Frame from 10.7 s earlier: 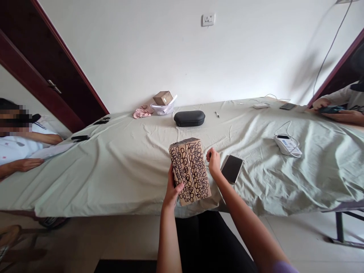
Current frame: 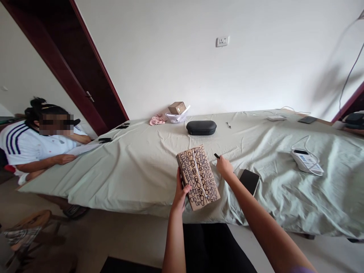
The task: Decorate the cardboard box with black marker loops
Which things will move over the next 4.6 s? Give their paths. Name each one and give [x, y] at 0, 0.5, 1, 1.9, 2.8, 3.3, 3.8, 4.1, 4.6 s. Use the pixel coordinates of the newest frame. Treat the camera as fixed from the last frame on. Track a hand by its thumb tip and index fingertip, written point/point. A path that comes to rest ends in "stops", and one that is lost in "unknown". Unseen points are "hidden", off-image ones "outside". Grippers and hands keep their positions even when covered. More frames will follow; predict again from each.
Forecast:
cardboard box with black loops: [198, 177] [198, 176] [198, 177] [207, 179] [209, 180] [209, 179] [207, 179] [206, 178] [203, 176]
black marker: [219, 159] [218, 162] [224, 165] [227, 150] [234, 162] [238, 166] [249, 171] [240, 159] [236, 164]
black marker cap: [216, 155] [215, 160] [220, 163] hidden hidden hidden [226, 159] stops
left hand: [190, 183]/[179, 167] [189, 182]/[180, 167] [189, 183]/[181, 167] [198, 184]/[192, 168] [196, 183]/[193, 168] [196, 183]/[193, 168] [194, 181]/[193, 168] [193, 180]/[192, 168] [190, 180]/[191, 169]
right hand: [218, 159]/[219, 160] [218, 163]/[218, 164] [222, 166]/[222, 152] [220, 139]/[215, 139] [219, 155]/[217, 161] [229, 156]/[230, 154] [253, 168]/[248, 163] [240, 163]/[238, 159] [242, 167]/[238, 166]

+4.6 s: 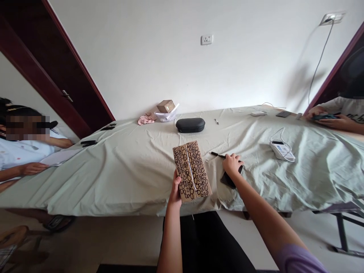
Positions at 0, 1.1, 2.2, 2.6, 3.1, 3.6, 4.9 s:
black marker: [224, 157] [224, 155] [219, 155] [216, 154] [222, 150] [220, 156] [223, 158]
black marker cap: [214, 153] [214, 153] [210, 152] [209, 152] [222, 145] hidden hidden
left hand: [179, 175]/[180, 165] [182, 175]/[181, 164] [181, 175]/[181, 164] [181, 175]/[180, 165] [177, 175]/[178, 168] [179, 176]/[181, 167] [165, 173]/[178, 166]
right hand: [228, 159]/[225, 159] [227, 158]/[227, 157] [224, 159]/[222, 155] [211, 154]/[212, 153] [222, 148]/[219, 151] [220, 149]/[219, 157] [205, 153]/[201, 153]

